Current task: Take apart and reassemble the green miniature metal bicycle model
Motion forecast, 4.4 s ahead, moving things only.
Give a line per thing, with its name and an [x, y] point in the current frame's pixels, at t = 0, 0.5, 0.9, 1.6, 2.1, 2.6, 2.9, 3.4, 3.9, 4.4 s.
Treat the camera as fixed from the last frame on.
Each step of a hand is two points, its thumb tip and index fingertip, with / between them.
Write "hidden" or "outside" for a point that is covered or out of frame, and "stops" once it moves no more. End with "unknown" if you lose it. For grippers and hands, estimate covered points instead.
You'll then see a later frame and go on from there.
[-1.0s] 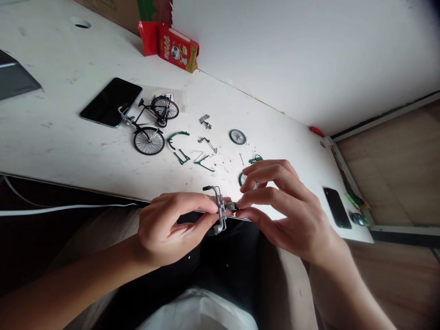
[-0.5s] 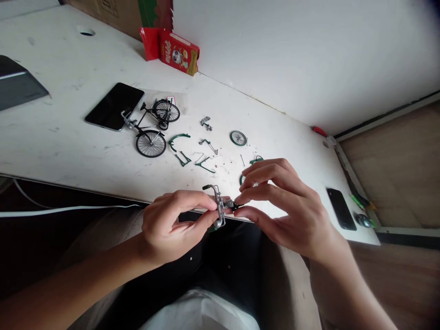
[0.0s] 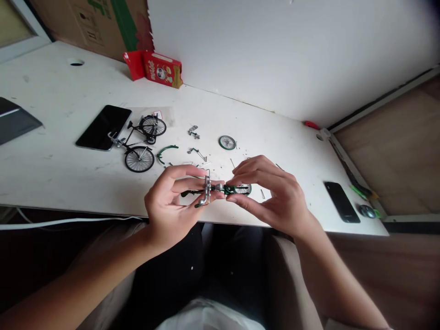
small black-handled screwdriver: [280, 168] [280, 168] [286, 173] [281, 158] [236, 174] [233, 178] [233, 180] [236, 182] [244, 183] [245, 188]
left hand: [223, 196]/[203, 175] [231, 193]/[211, 170] [221, 189]/[203, 170] [222, 197]/[205, 174] [219, 196]/[204, 173] [220, 196]/[204, 174] [219, 196]/[205, 175] [217, 198]/[205, 178] [219, 201]/[207, 184] [213, 197]/[211, 186]
right hand: [228, 203]/[227, 186] [236, 212]/[234, 185] [292, 172]/[293, 171] [300, 148]/[291, 151] [244, 168]/[239, 171] [241, 171]/[232, 176] [245, 172]/[233, 181] [246, 176]/[238, 181] [248, 184]/[245, 182] [239, 181]/[251, 190]

